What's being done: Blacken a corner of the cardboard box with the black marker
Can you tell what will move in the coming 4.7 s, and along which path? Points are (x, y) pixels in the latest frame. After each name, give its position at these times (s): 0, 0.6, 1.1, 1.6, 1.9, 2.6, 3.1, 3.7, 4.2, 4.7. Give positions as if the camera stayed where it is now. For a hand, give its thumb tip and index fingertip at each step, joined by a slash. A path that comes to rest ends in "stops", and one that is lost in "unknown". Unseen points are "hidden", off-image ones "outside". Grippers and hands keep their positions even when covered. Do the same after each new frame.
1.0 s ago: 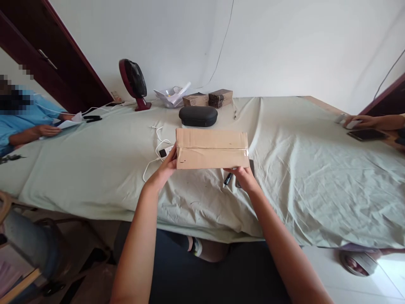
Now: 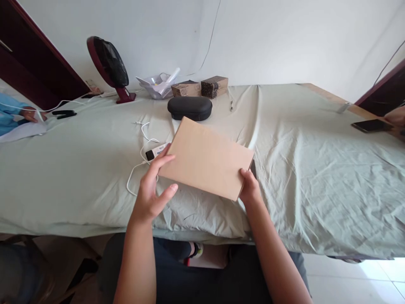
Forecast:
large brown cardboard box: (206, 159) (176, 163) (184, 157) (183, 160) (182, 161) (178, 170) (181, 170) (193, 168) (198, 163) (213, 167)
black marker: (231, 191) (231, 191) (231, 191) (231, 191) (231, 191) (233, 167) (234, 178) (262, 200) (257, 210) (284, 238)
black marker cap: hidden hidden hidden hidden hidden (230, 160) (221, 176) (223, 176) (227, 177) (227, 177)
left hand: (177, 182)/(172, 156) (158, 186)/(143, 158) (170, 183)/(159, 158) (170, 191)/(157, 157) (168, 185)/(156, 156) (172, 186)/(145, 150) (175, 187)/(140, 148) (200, 192)/(166, 147) (211, 193)/(180, 152) (215, 202)/(203, 162)
right hand: (240, 168)/(236, 149) (215, 176)/(214, 156) (206, 182)/(219, 157) (204, 185)/(215, 159) (203, 185)/(215, 159) (228, 170)/(229, 173) (233, 181)/(232, 179) (246, 182)/(235, 175) (225, 200)/(226, 199) (237, 202)/(239, 198)

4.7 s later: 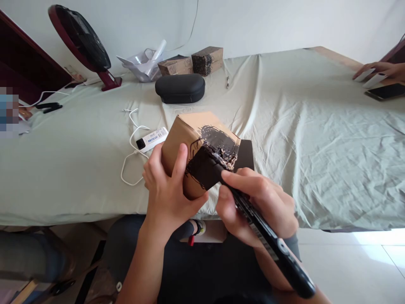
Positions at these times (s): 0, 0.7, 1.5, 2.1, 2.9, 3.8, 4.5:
large brown cardboard box: (199, 150) (199, 154) (179, 144) (163, 140) stops
black marker: (263, 230) (300, 172) (237, 191) (221, 164) (224, 179) (217, 182) (223, 148)
black marker cap: (216, 160) (216, 160) (216, 160) (216, 160) (184, 172) (186, 172) (218, 142)
left hand: (206, 187)/(185, 145) (196, 191)/(177, 147) (185, 175)/(140, 140) (152, 170)/(94, 152) (182, 169)/(188, 173) (187, 170)/(192, 176) (206, 217)/(208, 222)
right hand: (219, 186)/(218, 182) (260, 160)/(257, 165) (220, 200)/(203, 194) (224, 165)/(215, 158) (210, 175)/(200, 171) (203, 172)/(191, 174) (221, 153)/(225, 141)

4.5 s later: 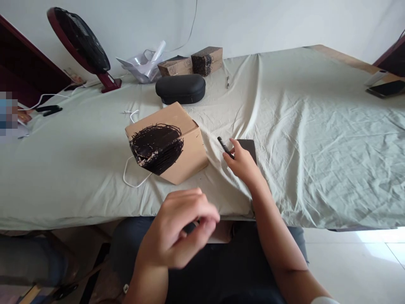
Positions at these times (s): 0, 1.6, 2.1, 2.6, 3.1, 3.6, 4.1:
large brown cardboard box: (166, 143) (168, 142) (187, 139) (173, 142) (162, 144) (170, 143) (186, 144)
black marker: (226, 149) hidden (218, 160) stops
black smartphone: (247, 152) (210, 158) (153, 186) (225, 147) (249, 153) stops
left hand: (215, 219)/(217, 225) (176, 170)/(174, 157) (158, 196)/(134, 179) unknown
right hand: (224, 153)/(227, 142) (232, 142)/(194, 144) (182, 159)/(130, 178) (232, 144)/(213, 146) (251, 148)/(252, 142) (213, 182)/(222, 129) (217, 173)/(231, 119)

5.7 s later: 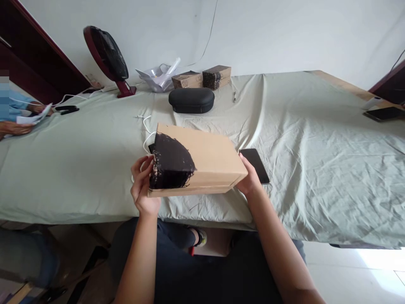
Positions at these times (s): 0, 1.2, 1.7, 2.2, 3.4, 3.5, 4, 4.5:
large brown cardboard box: (195, 162) (186, 159) (190, 158) (188, 157) (186, 157) (184, 157) (195, 156) (189, 154)
left hand: (145, 179)/(153, 168) (169, 187)/(172, 170) (172, 185)/(174, 168) (173, 181)/(175, 168) (171, 179)/(175, 170) (173, 180)/(174, 170) (184, 189)/(175, 161) (177, 177)/(174, 159)
right hand: (238, 154)/(225, 154) (209, 189)/(208, 162) unknown

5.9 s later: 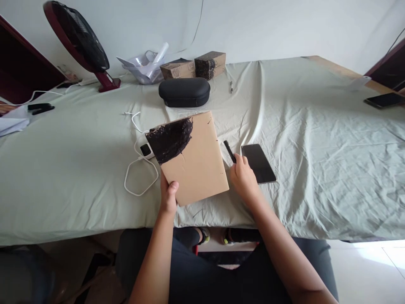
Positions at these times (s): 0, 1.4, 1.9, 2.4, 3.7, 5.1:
large brown cardboard box: (189, 157) (192, 158) (201, 161) (205, 161) (191, 154) (204, 171)
black marker: (231, 154) (227, 164) hidden hidden hidden hidden
left hand: (174, 181)/(172, 164) (179, 182)/(171, 158) (188, 201)/(189, 185) (189, 208)/(158, 163) (189, 192)/(172, 163) (171, 196)/(152, 166)

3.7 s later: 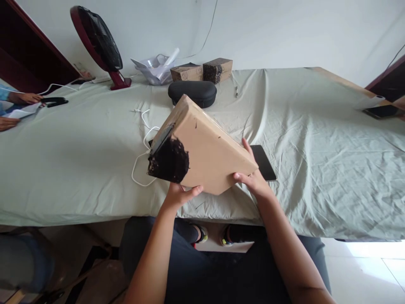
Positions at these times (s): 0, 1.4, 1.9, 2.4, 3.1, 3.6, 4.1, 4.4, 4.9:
large brown cardboard box: (199, 148) (211, 163) (218, 159) (218, 155) (226, 168) (207, 158) (203, 154) stops
left hand: (196, 183)/(180, 156) (179, 184)/(164, 156) (171, 175)/(179, 173) (182, 179)/(177, 164) unknown
right hand: (234, 175)/(244, 137) (238, 171)/(253, 137) (255, 179)/(258, 135) (240, 182)/(265, 132) (233, 233)/(249, 164) (227, 189)/(265, 136) (221, 187)/(250, 141) stops

